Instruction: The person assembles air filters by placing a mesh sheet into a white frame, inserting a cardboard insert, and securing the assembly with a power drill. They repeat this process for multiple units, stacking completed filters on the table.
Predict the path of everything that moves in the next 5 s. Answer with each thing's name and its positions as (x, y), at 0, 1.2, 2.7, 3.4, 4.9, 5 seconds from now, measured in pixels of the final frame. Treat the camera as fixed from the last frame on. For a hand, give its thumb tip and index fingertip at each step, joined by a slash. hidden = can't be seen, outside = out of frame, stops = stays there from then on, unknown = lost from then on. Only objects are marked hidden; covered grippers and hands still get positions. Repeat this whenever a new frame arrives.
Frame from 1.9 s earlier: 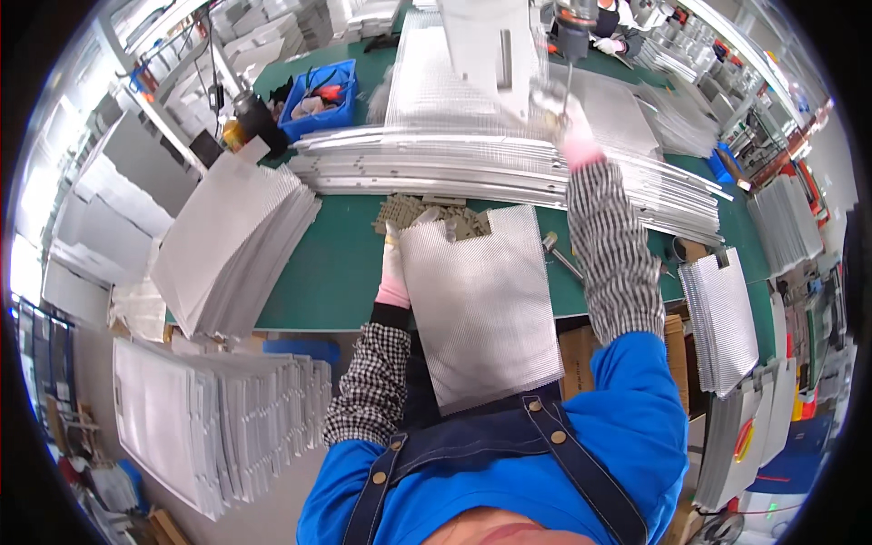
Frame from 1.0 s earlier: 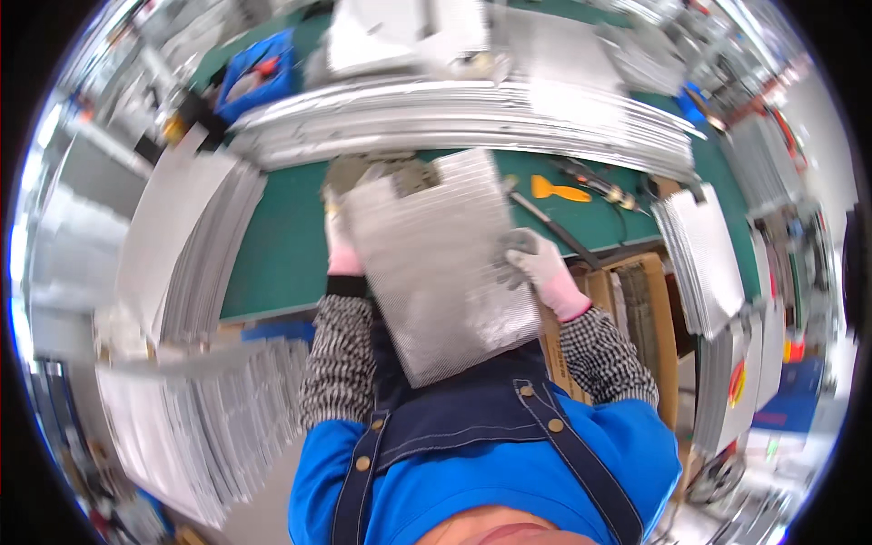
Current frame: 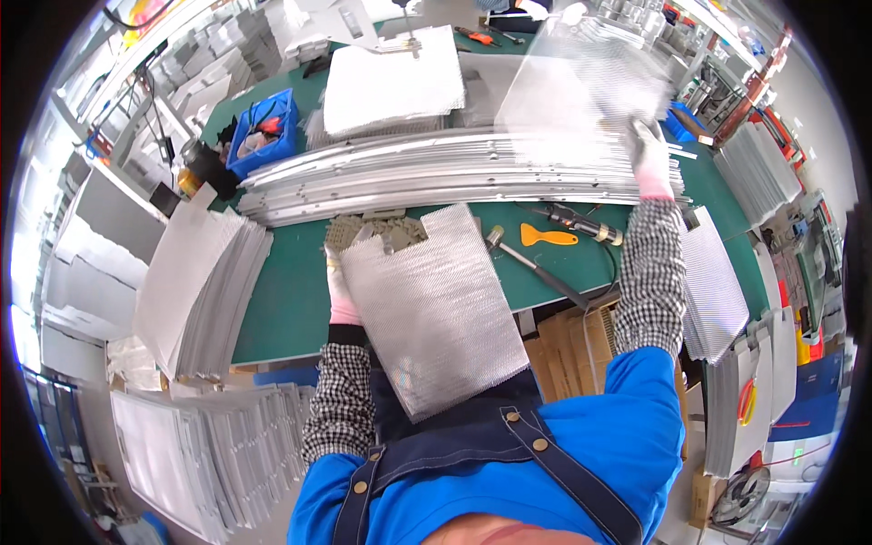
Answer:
notched silver mesh filter panel: (436, 313) (431, 318) (441, 327) (370, 295) (441, 337) (442, 340)
thin translucent mesh sheet: (583, 95) (444, 322) (436, 334) hidden hidden hidden
beige rectangular insert: hidden hidden hidden (467, 240) (493, 177) (448, 225)
left hand: (326, 244)/(370, 228) (317, 253)/(332, 240) (316, 244)/(372, 222) (206, 259)/(239, 216) (370, 298)/(400, 256) (367, 289)/(400, 255)
right hand: (633, 122)/(635, 115) (501, 302)/(496, 287) (503, 279)/(494, 269) (450, 314)/(449, 274) (498, 197)/(492, 191) (473, 220)/(464, 216)

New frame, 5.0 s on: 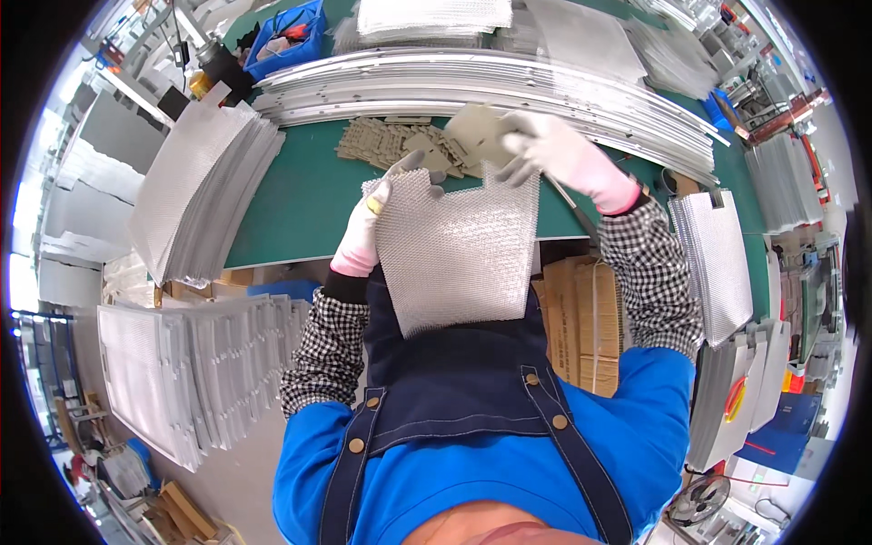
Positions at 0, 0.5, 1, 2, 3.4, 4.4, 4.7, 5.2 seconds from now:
beige rectangular insert: (480, 134) (449, 159) (466, 155) (458, 168) (460, 181) (456, 181) (449, 173) (455, 173)
left hand: (383, 183)/(421, 159) (364, 177)/(412, 157) (442, 191)/(435, 168) (439, 201)/(422, 181) (427, 169)/(436, 145) (423, 198)/(422, 169) (393, 170)/(397, 149) (391, 169)/(393, 157)
right hand: (508, 133)/(496, 129) (475, 158)/(466, 143) (489, 144)/(483, 143) (479, 156)/(474, 159) (503, 179)/(489, 169) (473, 179)/(443, 159) (489, 151)/(477, 124) (627, 142)/(624, 132)

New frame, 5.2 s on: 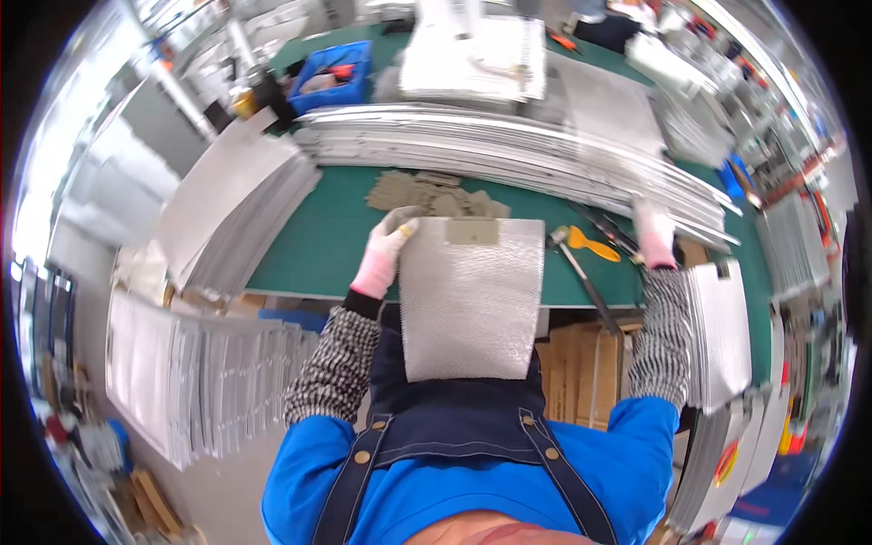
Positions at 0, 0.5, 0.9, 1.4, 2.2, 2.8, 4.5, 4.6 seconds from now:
notched silver mesh filter panel: (470, 297) (467, 295) (478, 300) (478, 309) (487, 316) (489, 311) (489, 297) (487, 295)
beige rectangular insert: (473, 232) (474, 226) (496, 245) (506, 259) (518, 277) (504, 275) (486, 235) (484, 233)
white metal frame strip: (545, 170) (588, 158) (526, 170) (424, 236) (455, 262) (485, 256) (517, 211) (514, 208)
left hand: (415, 221)/(419, 211) (413, 213)/(417, 203) (423, 228)/(437, 223) (435, 248)/(434, 244) (455, 273)/(429, 264) (427, 269)/(413, 240) (445, 222)/(430, 205) (442, 222)/(427, 206)
right hand: (637, 211)/(635, 200) (703, 187)/(705, 176) (629, 227)/(627, 210) (498, 243)/(495, 226) (559, 279)/(544, 256) (587, 268)/(587, 260) (566, 275)/(558, 257) (561, 283)/(553, 264)

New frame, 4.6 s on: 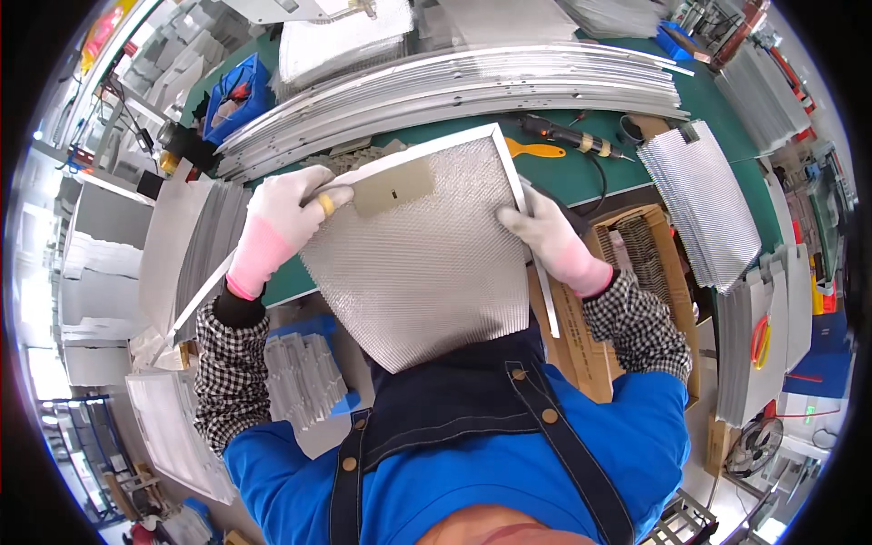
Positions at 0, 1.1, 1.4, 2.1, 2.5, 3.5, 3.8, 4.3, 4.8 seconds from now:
notched silver mesh filter panel: (422, 249) (491, 113) (440, 158) (414, 161) (432, 139) (438, 112) (445, 110) (463, 83) (421, 273)
beige rectangular insert: (394, 188) outside (442, 43) (406, 44) (444, 23) outside outside outside (329, 279)
white metal frame strip: (416, 150) outside (437, 15) (400, 22) outside outside outside outside (307, 260)
left hand: (344, 196)/(329, 186) outside (308, 80)/(314, 82) (309, 192)/(313, 174) (332, 197)/(341, 181) (310, 183)/(310, 177) (323, 195)/(324, 176) (343, 208)/(325, 174) (374, 326)/(371, 307)
right hand: (499, 207)/(488, 188) (593, 171)/(580, 147) (535, 191)/(527, 175) (514, 181)/(505, 167) (540, 180)/(523, 166) (553, 168)/(539, 144) (559, 160)/(546, 140) (574, 157)/(580, 127) (443, 219)/(438, 207)

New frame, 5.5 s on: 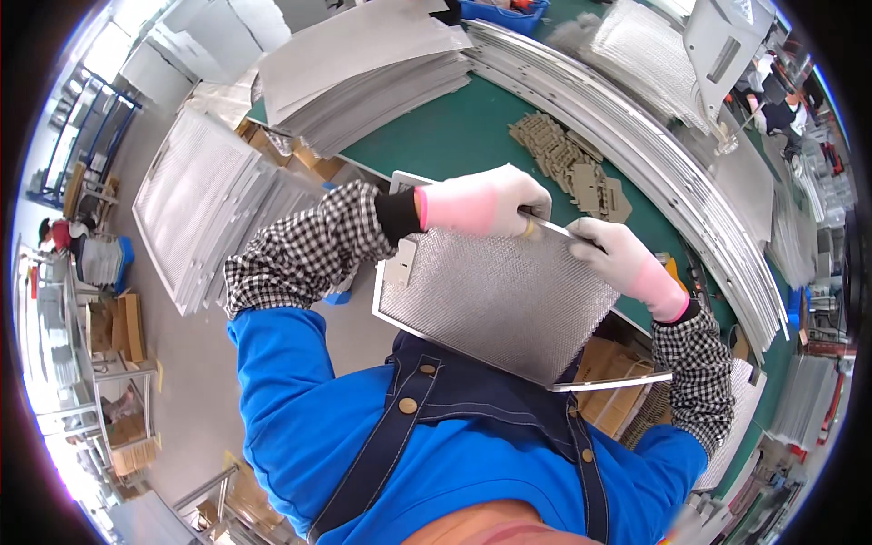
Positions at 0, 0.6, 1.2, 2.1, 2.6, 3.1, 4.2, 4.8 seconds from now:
notched silver mesh filter panel: (497, 293) (506, 289) (529, 302) (665, 197) (589, 284) (551, 267) (566, 311) (589, 314)
beige rectangular insert: (401, 263) hidden hidden (621, 257) (563, 360) (549, 347) (524, 353) (543, 347)
white metal frame strip: (380, 270) (384, 295) (449, 166) (616, 259) (563, 367) (555, 354) (605, 360) (631, 345)
left hand: (533, 235)/(536, 222) (591, 266)/(592, 252) (616, 323)/(625, 286) (559, 93)/(544, 73) (540, 197)/(533, 173) (584, 203)/(590, 178) (625, 263)/(630, 221) (579, 274)/(604, 256)
right hand: (571, 245)/(569, 235) (637, 285)/(640, 291) (641, 312)/(634, 292) (745, 269)/(761, 262) (682, 251)/(677, 241) (608, 205)/(610, 195) (632, 261)/(637, 252) (630, 297)/(605, 258)

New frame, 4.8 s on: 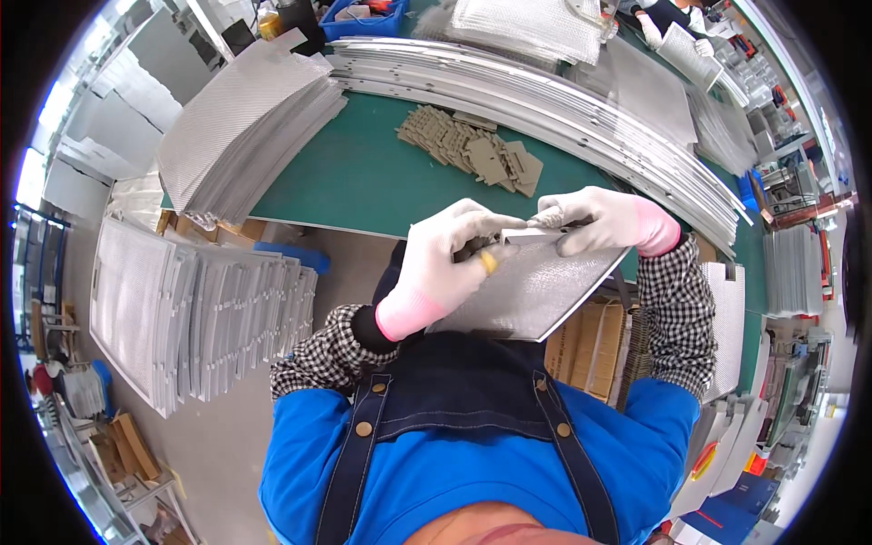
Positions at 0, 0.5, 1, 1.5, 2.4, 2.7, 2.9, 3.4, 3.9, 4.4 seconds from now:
notched silver mesh filter panel: (525, 286) (501, 266) (503, 276) (506, 286) (423, 121) (413, 117) (415, 119) (408, 125) (437, 124) (433, 123)
beige rectangular insert: (490, 334) (488, 330) (493, 332) (496, 336) (338, 119) (326, 114) (328, 115) (321, 120) (365, 102) (355, 104)
white metal frame strip: (579, 300) (569, 295) (563, 313) (569, 326) (320, 110) (310, 106) (310, 107) (304, 112) (350, 89) (340, 93)
black-handled mallet: (621, 286) (621, 286) (621, 286) (621, 286) (629, 190) (634, 91) (588, 93) (597, 197) (615, 228) (615, 228)
power drill with grey screw feeder: outside outside outside outside outside outside outside outside outside (664, 43)
left hand: (500, 252)/(517, 225) (451, 192)/(452, 188) (456, 205)/(455, 177) (463, 195)/(475, 194) (555, 132)/(545, 86) (546, 128)/(531, 101) (548, 135)/(532, 105) (547, 142)/(535, 120) (570, 177)/(562, 153) (572, 161)/(574, 128)
right hand: (561, 254)/(523, 225) (499, 206)/(480, 179) (483, 206)/(492, 187) (497, 248)/(511, 214) (639, 160)/(620, 158) (606, 124)/(602, 105) (609, 130)/(590, 101) (588, 203)/(594, 187) unknown

